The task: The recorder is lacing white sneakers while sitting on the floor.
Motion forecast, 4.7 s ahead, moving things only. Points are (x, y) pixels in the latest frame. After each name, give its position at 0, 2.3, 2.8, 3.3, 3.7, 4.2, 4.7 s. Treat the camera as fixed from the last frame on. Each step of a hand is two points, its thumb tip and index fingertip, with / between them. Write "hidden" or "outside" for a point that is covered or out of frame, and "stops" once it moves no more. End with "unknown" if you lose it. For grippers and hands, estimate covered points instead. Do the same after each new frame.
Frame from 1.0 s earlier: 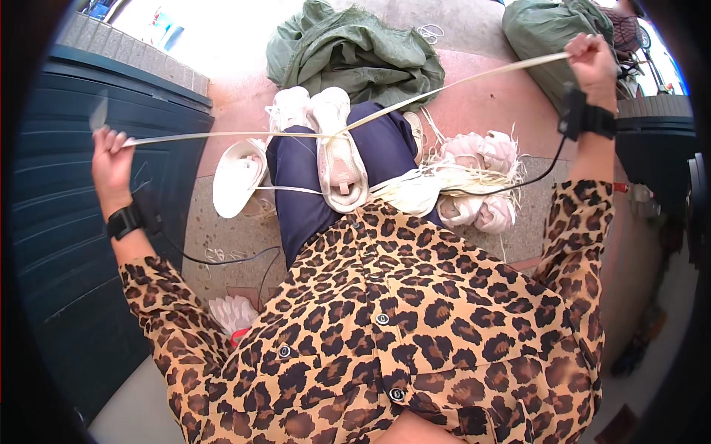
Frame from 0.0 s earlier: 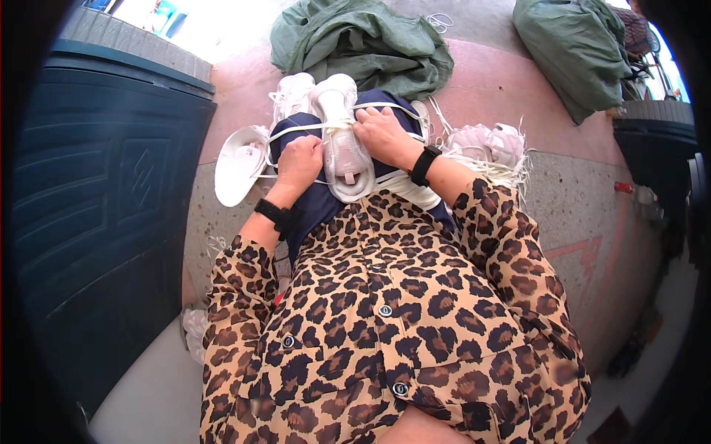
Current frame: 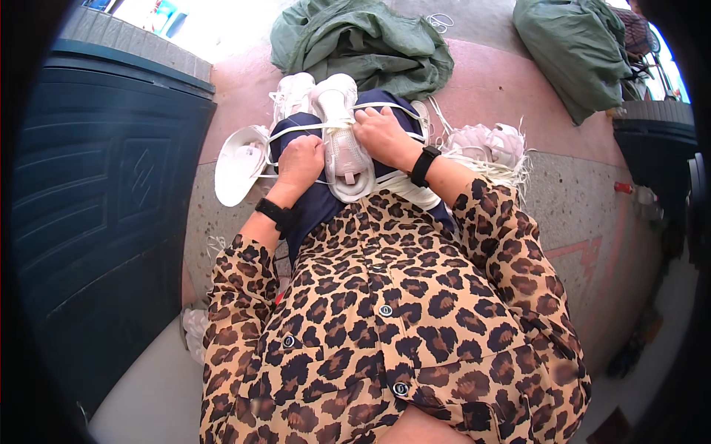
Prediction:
flat white shoelace: (339, 124) (377, 131) (341, 128) (345, 126) (365, 131) (360, 121) (343, 132)
left hand: (321, 143)/(319, 144) (331, 124)/(329, 119) (319, 132)/(316, 134) (300, 130)/(297, 129) (331, 123)/(332, 125) (326, 123)/(328, 131) (211, 107)/(219, 103)
right hand: (362, 137)/(361, 134) (589, 17)/(580, 19) (340, 148)/(332, 150) (377, 105)/(378, 117) (663, 105)/(662, 116) (577, 58)/(562, 53) (372, 135)/(375, 131)

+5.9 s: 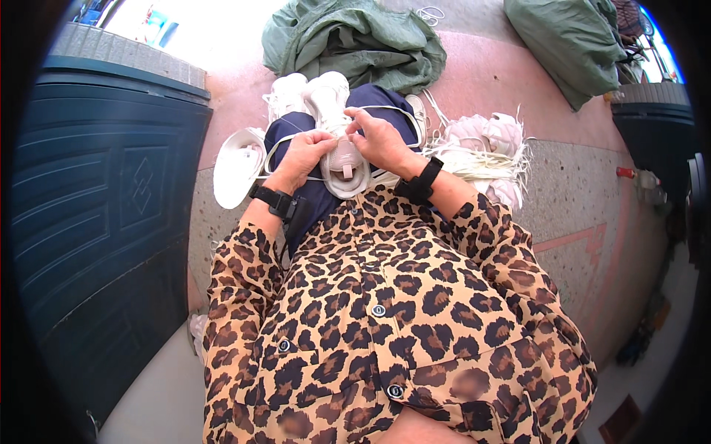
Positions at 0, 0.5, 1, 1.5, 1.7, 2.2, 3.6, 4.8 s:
left hand: (336, 140)/(338, 143) (336, 141)/(336, 145) (350, 133)/(341, 130) (139, 12)/(148, 4) (135, 35)/(142, 29) (283, 115)/(277, 99) (183, 160)/(182, 155) (316, 149)/(312, 149)
right hand: (354, 136)/(349, 113) (351, 131)/(348, 111) (354, 128)/(351, 116) (352, 137)/(353, 138) (354, 139)/(354, 136) (354, 136)/(348, 131) (563, 38)/(550, 25) (353, 138)/(341, 132)

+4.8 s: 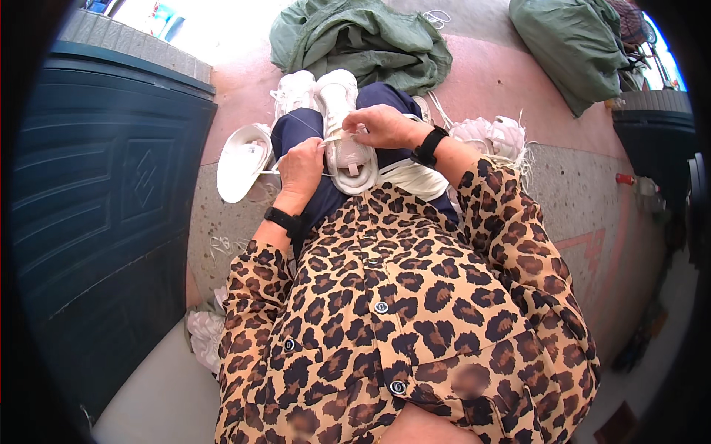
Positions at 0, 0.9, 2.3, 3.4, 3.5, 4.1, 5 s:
flat white shoelace: (340, 133) (349, 126) (348, 127) (345, 130) (347, 129) (373, 112) (383, 118)
left hand: (324, 144)/(320, 143) (174, 119)/(178, 120) (331, 142)/(328, 144) (330, 146)/(328, 141) (330, 144)/(327, 138) (367, 117)/(368, 92) (335, 106)/(326, 82)
right hand: (361, 134)/(350, 127) (378, 136)/(374, 133) (380, 137)/(379, 137) (368, 139)/(372, 135) (370, 139)/(374, 134) (372, 139)/(370, 136) (543, 33)/(532, 33)

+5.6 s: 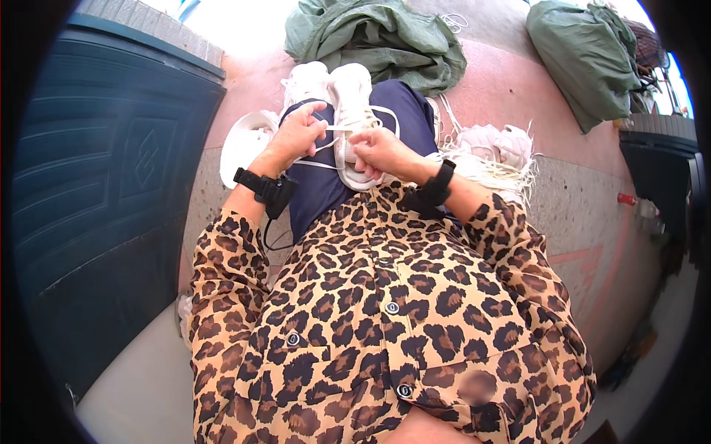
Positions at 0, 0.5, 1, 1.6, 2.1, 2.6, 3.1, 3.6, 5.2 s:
flat white shoelace: (351, 125) (350, 127) (390, 153) (363, 125) (357, 126) (353, 126) (353, 127) (355, 120) (353, 128)
left hand: (324, 127)/(323, 108) (320, 127)/(322, 115) (356, 143)/(361, 130) (235, 97)/(243, 105) (330, 156)/(328, 151) (338, 149)/(332, 144) (328, 150)/(327, 151) (341, 146)/(339, 145) (302, 97)/(300, 98)
right hand: (356, 146)/(348, 151) (355, 149)/(359, 160) (426, 7)/(392, 18) (425, 73)/(421, 79) (390, 138)/(390, 139) (374, 142)/(373, 136) (379, 144)/(389, 137) (382, 143)/(378, 137) (386, 125)/(389, 123)

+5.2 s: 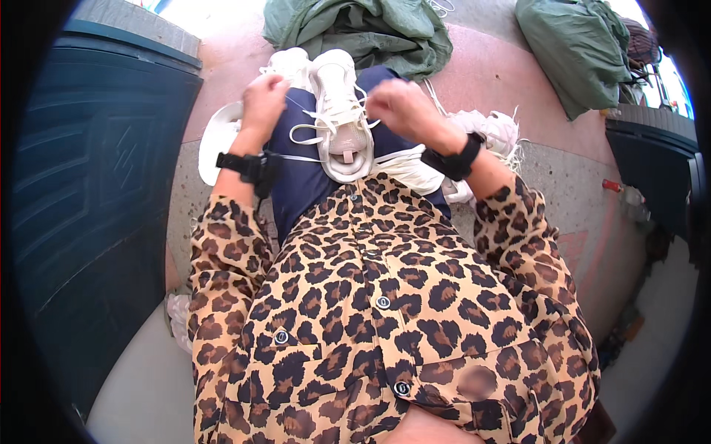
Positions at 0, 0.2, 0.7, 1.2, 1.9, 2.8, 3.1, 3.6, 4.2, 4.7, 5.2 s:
white and pink sneaker upper: (221, 140) (221, 140) (227, 145) (222, 123) (310, 93) (353, 114) (346, 112) (342, 105) (344, 110) (341, 115) (346, 117)
flat white shoelace: hidden hidden hidden hidden hidden (421, 122) (414, 126) (409, 107) (418, 133) (427, 139) (420, 143)
white sneaker upper: hidden hidden hidden hidden (207, 151) (259, 195) stops
left hand: (282, 85)/(280, 86) (206, 152)/(182, 141) (211, 182)/(214, 181) (188, 129)/(178, 92) (226, 137)/(229, 146) (345, 180)/(349, 157) (347, 173)/(363, 155) (347, 164)/(364, 151) (356, 152)/(359, 141) (321, 140)/(311, 126) (352, 137)/(353, 149)
right hand: (372, 112)/(375, 110) (393, 164)/(399, 162) (501, 34)/(472, 10) (251, 179)/(252, 147) (318, 121)/(316, 126) (380, 133)/(367, 147) (428, 90)/(416, 90) (394, 112)/(396, 115) (414, 87)/(402, 73) (364, 136)/(367, 122) (371, 166)/(364, 153)

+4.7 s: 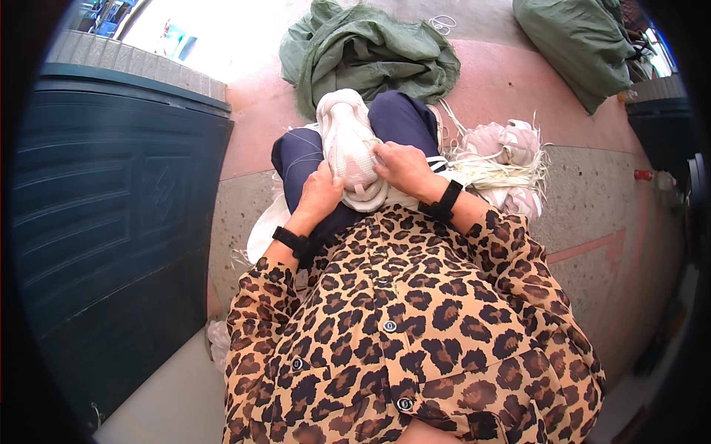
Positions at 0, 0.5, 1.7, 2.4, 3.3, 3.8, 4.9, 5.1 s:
flat white shoelace: (435, 162) (425, 167) (425, 121) (420, 124) (410, 121) (407, 123) (350, 130) (339, 132)
left hand: (337, 175)/(327, 162) (361, 169)/(364, 181) (369, 198)/(368, 190) (351, 140)/(344, 140) (347, 139)/(339, 138) (343, 145)/(336, 139) (94, 260)/(97, 262) (93, 228)/(96, 225)
right hand: (375, 167)/(378, 153) (383, 194)/(374, 183) (370, 136)/(368, 130) (363, 132)/(366, 134) (356, 136)/(360, 142) (363, 135)/(356, 127) (608, 98)/(606, 99) (638, 106)/(633, 92)

